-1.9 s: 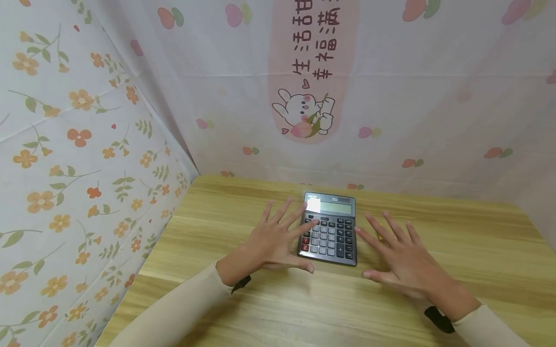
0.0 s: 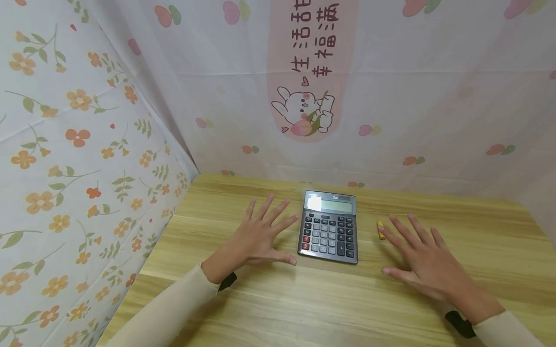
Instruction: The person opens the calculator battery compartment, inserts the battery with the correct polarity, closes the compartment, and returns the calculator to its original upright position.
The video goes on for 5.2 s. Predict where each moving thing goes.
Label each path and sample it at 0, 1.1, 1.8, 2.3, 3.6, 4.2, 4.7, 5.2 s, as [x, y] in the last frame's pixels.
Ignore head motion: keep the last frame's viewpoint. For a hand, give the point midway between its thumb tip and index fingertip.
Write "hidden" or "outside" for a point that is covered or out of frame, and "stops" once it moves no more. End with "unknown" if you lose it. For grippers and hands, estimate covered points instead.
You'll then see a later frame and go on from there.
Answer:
left hand: [299, 240] [296, 213] [300, 214] [304, 218] [307, 232] stops
right hand: [384, 248] [393, 225] [391, 207] [375, 202] [361, 197] [356, 198] stops

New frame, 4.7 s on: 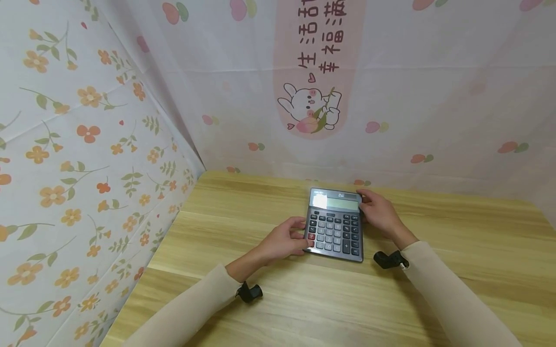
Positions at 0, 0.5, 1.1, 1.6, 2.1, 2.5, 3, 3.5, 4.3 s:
gray desktop calculator: [334, 225] [335, 225] [334, 227] [332, 228] [331, 232] [331, 233] [330, 232] [329, 233] [326, 245]
left hand: [313, 232] [313, 232] [309, 232] [306, 231] [304, 233] [304, 232] [300, 231] [299, 234] [300, 238]
right hand: [362, 197] [363, 198] [364, 202] [364, 208] [364, 213] [365, 216] [366, 217] [367, 218] [362, 224]

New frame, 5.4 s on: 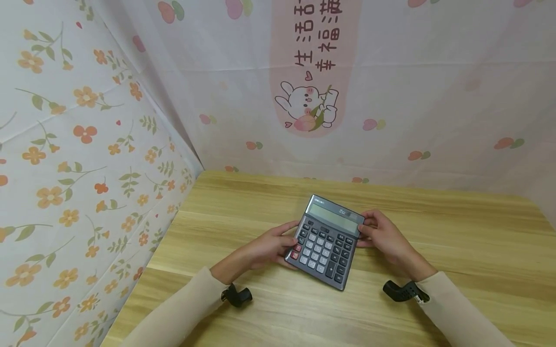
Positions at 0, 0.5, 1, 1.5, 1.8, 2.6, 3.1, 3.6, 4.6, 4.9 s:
gray desktop calculator: [325, 241] [325, 240] [324, 238] [322, 234] [322, 231] [326, 225] [333, 224] [337, 229] [333, 234] [332, 236]
left hand: [302, 232] [301, 240] [299, 245] [297, 237] [296, 235] [305, 231] [312, 234] [315, 242] [304, 241] [297, 236]
right hand: [364, 222] [363, 223] [362, 222] [358, 223] [360, 221] [368, 212] [361, 210] [364, 211] [366, 216] [365, 217]

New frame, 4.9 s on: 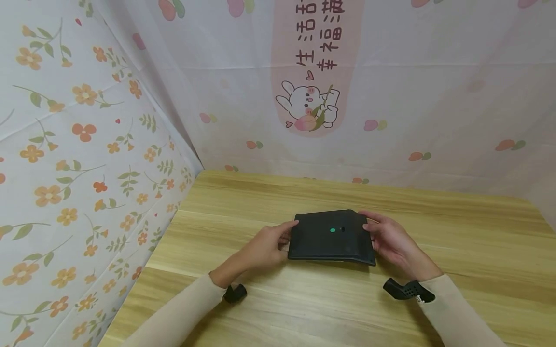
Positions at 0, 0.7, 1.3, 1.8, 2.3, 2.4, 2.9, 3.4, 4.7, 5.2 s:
right hand: [365, 218] [365, 218] [364, 218] [365, 220] [369, 223] [369, 224] [369, 225] [367, 226] [359, 233] [359, 233]

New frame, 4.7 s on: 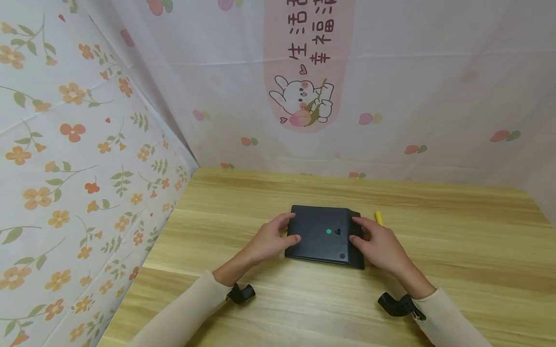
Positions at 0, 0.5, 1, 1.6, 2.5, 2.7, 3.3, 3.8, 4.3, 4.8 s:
left hand: [301, 226] [299, 224] [298, 223] [298, 223] [298, 218] [301, 219] [313, 231] [315, 238] stops
right hand: [356, 228] [356, 228] [356, 228] [355, 229] [355, 228] [352, 227] [343, 238] [339, 239] stops

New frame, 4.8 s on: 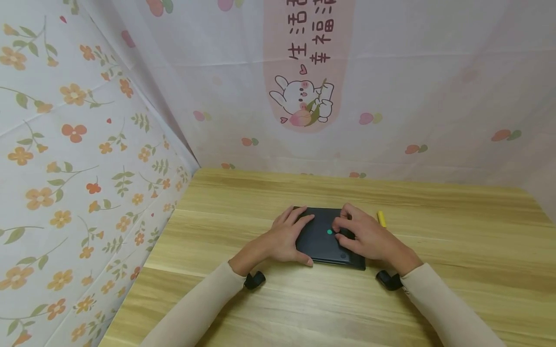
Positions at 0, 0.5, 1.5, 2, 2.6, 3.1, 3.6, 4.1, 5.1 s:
black battery cover: [346, 232] [345, 232] [347, 233] [347, 231] [348, 231] [349, 230] [349, 229] [353, 227] [360, 224]
right hand: [339, 236] [340, 235] [343, 239] [343, 233] [346, 233] [347, 231] [349, 229] [355, 227] [361, 224]

